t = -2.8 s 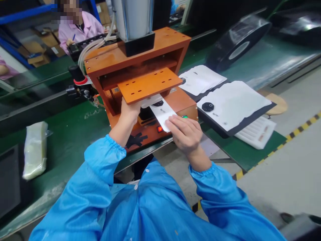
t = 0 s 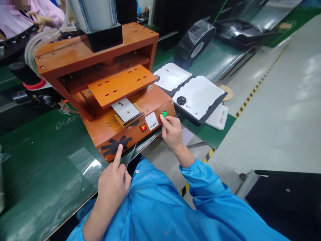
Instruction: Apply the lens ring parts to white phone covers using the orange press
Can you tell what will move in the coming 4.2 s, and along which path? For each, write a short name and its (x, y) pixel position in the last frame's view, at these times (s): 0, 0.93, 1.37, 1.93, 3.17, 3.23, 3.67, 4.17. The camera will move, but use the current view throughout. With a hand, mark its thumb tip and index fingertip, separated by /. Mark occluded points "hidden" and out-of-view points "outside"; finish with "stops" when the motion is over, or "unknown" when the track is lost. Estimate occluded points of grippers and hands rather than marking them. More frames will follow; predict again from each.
white phone cover with lens ring: hidden (180, 107) (160, 82) hidden hidden hidden hidden hidden
clear plastic backing sheet: (88, 166) (88, 166) (88, 166) (88, 166) (90, 176) (89, 176) (88, 175) (93, 175)
small clear film piece: hidden hidden hidden hidden hidden hidden (86, 165) (76, 175)
left hand: (122, 169)/(123, 177) (118, 183)/(119, 168) (68, 200)/(71, 193) (71, 183)/(77, 180) (86, 168)/(85, 169) (85, 168)/(85, 170) (85, 166)/(87, 165) (92, 172)/(80, 156)
right hand: (165, 124)/(160, 115) (179, 119)/(177, 121) (161, 74)/(165, 71) (139, 147)/(133, 148) (87, 167)/(86, 165) (86, 168)/(85, 165) (86, 166)/(86, 168) (82, 170)/(82, 173)

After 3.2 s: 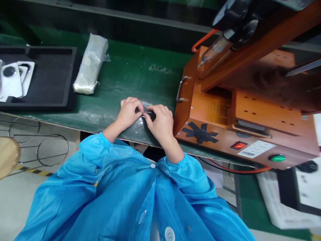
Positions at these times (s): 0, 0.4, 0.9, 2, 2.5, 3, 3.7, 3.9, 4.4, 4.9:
white phone cover with lens ring: hidden hidden hidden outside (13, 83) (116, 120) (125, 124) stops
clear plastic backing sheet: (141, 120) (142, 119) (141, 122) (135, 114) stops
small clear film piece: hidden (146, 111) (148, 112) (138, 127) (143, 127) (138, 110) (126, 114) stops
left hand: (141, 112)/(141, 113) (143, 111)/(144, 111) (143, 120)/(145, 99) (51, 85)/(50, 80) (29, 84)/(13, 86) (108, 118)/(112, 118) (128, 134)/(120, 110) stops
right hand: (145, 113)/(145, 110) (149, 112)/(145, 113) (155, 113)/(154, 115) (141, 126)/(143, 130) (142, 136)/(142, 139) (143, 112)/(145, 119) (131, 111)/(131, 116) stops

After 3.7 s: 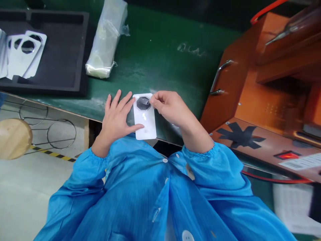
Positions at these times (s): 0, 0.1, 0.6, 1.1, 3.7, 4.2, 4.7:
white phone cover with lens ring: hidden hidden hidden hidden outside outside (267, 163)
white phone cover with lens ring: (144, 116) (143, 116) (144, 116) (144, 116) outside outside outside
left hand: (144, 127)/(137, 98) (145, 127)/(137, 98) (145, 128)/(136, 98) (145, 128)/(136, 97) outside outside (284, 161)/(254, 161)
right hand: (151, 101)/(151, 106) (150, 101)/(150, 107) (151, 101)/(150, 105) (152, 101)/(151, 105) outside outside outside/(309, 118)

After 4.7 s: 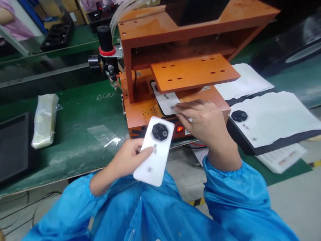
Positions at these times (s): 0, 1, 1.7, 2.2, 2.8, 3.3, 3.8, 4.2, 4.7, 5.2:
white phone cover with lens ring: (154, 151) (143, 164) (148, 158) (152, 154) (276, 61) (221, 80) hidden hidden hidden hidden
white phone cover with lens ring: (167, 98) (166, 97) (175, 101) (175, 101) (175, 101) hidden hidden hidden hidden hidden
left hand: (156, 146)/(153, 153) (138, 166)/(130, 177) (139, 152)/(136, 159) (148, 153)/(148, 157) unknown
right hand: (177, 112)/(172, 109) (163, 99)/(168, 83) (209, 133)/(208, 120) (202, 143)/(200, 133) (270, 79)/(267, 77) (225, 83)/(224, 83) (163, 148)/(162, 152) (126, 165)/(120, 161) (119, 173)/(111, 167) (117, 160)/(111, 156)

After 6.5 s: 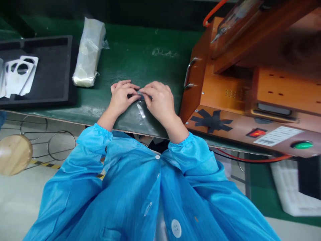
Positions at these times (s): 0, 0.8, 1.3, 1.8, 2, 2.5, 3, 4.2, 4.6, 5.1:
white phone cover with lens ring: hidden outside outside outside outside (131, 113) (134, 118) (137, 119) stops
clear plastic backing sheet: (141, 111) (143, 107) (156, 105) stops
small clear film piece: hidden (141, 96) (159, 120) (164, 119) (162, 115) (151, 110) (142, 109) (139, 108) stops
left hand: (139, 97)/(137, 97) (139, 95)/(140, 97) (144, 90)/(152, 67) unknown
right hand: (144, 93)/(139, 93) (142, 95)/(140, 97) (160, 118)/(160, 119) (169, 137)/(165, 137) (164, 130)/(161, 133) (159, 103)/(157, 109) (150, 109)/(146, 107) (144, 105)/(147, 112) (145, 104)/(147, 110) (145, 104)/(146, 109)

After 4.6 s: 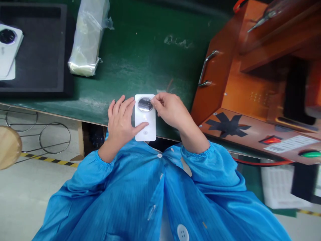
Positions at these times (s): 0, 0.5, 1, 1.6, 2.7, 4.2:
white phone cover with lens ring: (145, 118) (146, 117) (145, 117) (146, 117) (284, 180) hidden
left hand: (149, 123)/(137, 102) (149, 122)/(136, 101) (148, 122)/(136, 101) (147, 122)/(135, 101) outside (209, 152)/(196, 153)
right hand: (152, 100)/(154, 108) (152, 100)/(152, 106) (152, 100)/(151, 105) (154, 101)/(153, 95) (292, 216)/(289, 210) unknown

